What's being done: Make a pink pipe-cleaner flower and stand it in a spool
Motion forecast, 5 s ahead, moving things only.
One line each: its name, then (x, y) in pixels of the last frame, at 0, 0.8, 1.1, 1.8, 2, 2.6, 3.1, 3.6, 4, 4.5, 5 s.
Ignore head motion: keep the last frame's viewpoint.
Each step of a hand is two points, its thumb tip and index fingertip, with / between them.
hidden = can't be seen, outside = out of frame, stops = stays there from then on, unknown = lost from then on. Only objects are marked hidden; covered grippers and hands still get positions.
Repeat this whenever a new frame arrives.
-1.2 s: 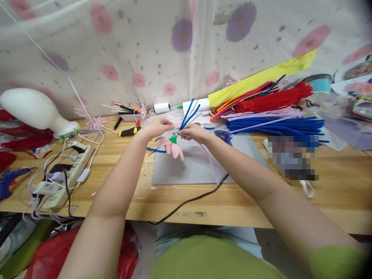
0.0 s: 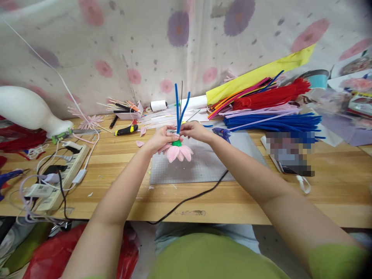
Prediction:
pale pink pipe cleaner: (203, 140) (201, 135) (202, 136) (187, 135) (185, 134) (185, 136) (184, 135) (178, 133) (186, 81) (158, 96) (147, 100)
left hand: (180, 137)/(177, 130) (182, 139)/(180, 134) (181, 136)/(180, 134) (184, 136)/(182, 134) (184, 137)/(183, 136) (176, 134)/(177, 134) (176, 135)/(174, 135) (177, 138)/(173, 138) (181, 140)/(175, 130) (180, 132)/(178, 132) (181, 134)/(180, 134)
right hand: (180, 134)/(178, 134) (183, 137)/(182, 138) (181, 138)/(178, 133) (181, 134)/(177, 135) (181, 134)/(178, 136) (176, 133)/(179, 137) (177, 134)/(180, 137) (178, 134)/(179, 135) (174, 130)/(174, 132) (168, 128)/(165, 126) (181, 136)/(174, 129)

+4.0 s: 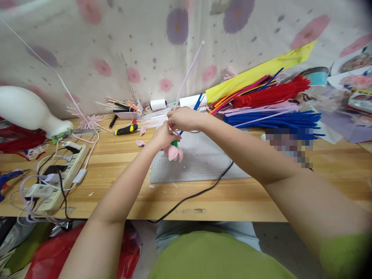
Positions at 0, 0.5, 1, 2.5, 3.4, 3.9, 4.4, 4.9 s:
pink pipe-cleaner flower with blue stems: (174, 143) (176, 136) (179, 140) (176, 142) (178, 143) (174, 140) (167, 139) (176, 141)
pale pink pipe cleaner: (186, 79) (157, 94) (146, 99) (181, 128) (168, 113) (176, 134) (195, 119) (180, 97)
left hand: (181, 139)/(174, 128) (180, 131)/(178, 131) (181, 133)/(180, 133) (178, 137)/(177, 135) (183, 137)/(182, 134) (175, 136)/(175, 130) (170, 134)/(169, 133) (177, 137)/(178, 138)
right hand: (174, 128)/(174, 131) (168, 126)/(164, 125) (181, 135)/(174, 128) (182, 129)/(181, 130) (171, 118)/(166, 114) (178, 137)/(178, 137) (184, 127)/(184, 129) (175, 109)/(174, 110)

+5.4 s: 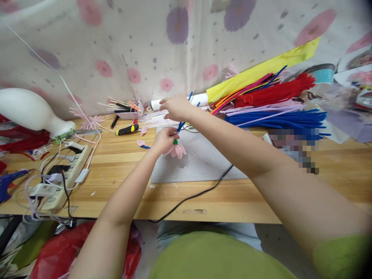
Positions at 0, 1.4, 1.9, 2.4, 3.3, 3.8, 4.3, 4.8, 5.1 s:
pink pipe-cleaner flower with blue stems: (176, 141) (173, 142) (177, 143) (174, 140) (172, 144) (174, 145) (164, 142) stops
pale pink pipe cleaner: (167, 118) (177, 118) (174, 124) (176, 131) (184, 105) (175, 125) (168, 133) (170, 132) (171, 128)
left hand: (177, 136)/(179, 131) (176, 136)/(178, 139) (180, 138)/(181, 135) (176, 135)/(177, 128) (176, 139)/(177, 141) (176, 139)/(180, 135) (167, 137)/(168, 129) (166, 137)/(167, 133) (166, 140)/(171, 142)
right hand: (164, 116)/(161, 113) (174, 120)/(174, 123) (169, 123)/(168, 119) (177, 135)/(172, 128) (175, 124)/(176, 126) (172, 126)/(174, 123) (168, 134)/(166, 130) (171, 132)/(172, 133) (173, 129)/(172, 131)

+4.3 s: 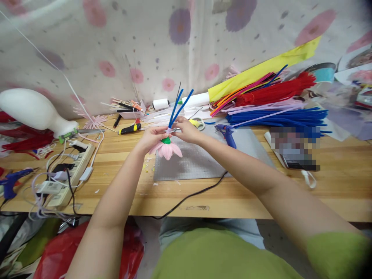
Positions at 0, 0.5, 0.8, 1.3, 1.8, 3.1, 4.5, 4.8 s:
pink pipe-cleaner flower with blue stems: (167, 140) (166, 141) (168, 142) (172, 144) (173, 144) (168, 144) (168, 142) (171, 142)
left hand: (171, 135)/(171, 128) (168, 135)/(169, 132) (169, 139)/(174, 140) (177, 143)/(179, 143) (179, 136)/(177, 134) (173, 136)/(173, 136) (174, 134)/(174, 130) (177, 134)/(175, 131)
right hand: (171, 133)/(169, 128) (174, 130)/(174, 131) (176, 128)/(175, 130) (180, 137)/(178, 136) (176, 131)/(174, 129) (178, 133)/(178, 135) (177, 117)/(174, 116) (173, 137)/(171, 135)

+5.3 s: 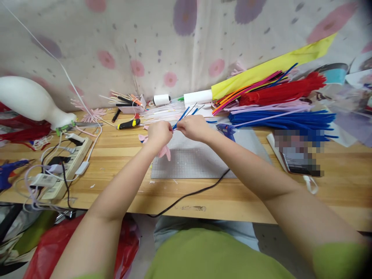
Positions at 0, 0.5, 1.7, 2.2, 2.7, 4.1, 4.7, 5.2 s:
pink pipe-cleaner flower with blue stems: (165, 139) (167, 140) (162, 144) (166, 142) (169, 142) (176, 148) (168, 147) (168, 145)
pale pink pipe cleaner: (174, 129) (175, 131) (174, 132) (178, 128) (167, 121) (179, 136) (178, 119) (177, 128)
left hand: (171, 131)/(171, 132) (175, 138)/(178, 139) (171, 138)/(169, 134) (175, 138)/(177, 139) (174, 133)/(173, 131) (183, 135)/(176, 129) (177, 138)/(178, 118) (178, 138)/(182, 125)
right hand: (178, 127)/(179, 129) (179, 134)/(176, 135) (178, 133)/(179, 136) (177, 128)/(177, 129) (176, 119)/(175, 119) (182, 135)/(182, 137) (180, 124)/(180, 125) (181, 132)/(180, 132)

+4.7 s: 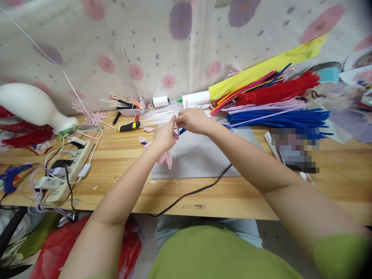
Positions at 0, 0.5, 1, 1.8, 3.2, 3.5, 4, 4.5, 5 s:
pink pipe-cleaner flower with blue stems: (168, 148) (168, 146) (168, 147) hidden (163, 150) (162, 147) (157, 145) (158, 148) (161, 141)
pale pink pipe cleaner: (177, 120) (176, 130) (173, 135) (171, 132) (171, 129) (173, 133) (164, 131) (168, 133) (175, 135)
left hand: (176, 139)/(177, 120) (178, 138)/(181, 126) (176, 134)/(174, 130) unknown
right hand: (179, 125)/(179, 127) (180, 133)/(180, 133) (181, 138)/(176, 129) (175, 130)/(176, 131) (173, 124)/(171, 127) (178, 134)/(177, 134) (174, 125)/(170, 121) (172, 133)/(172, 134) (178, 135)/(177, 136)

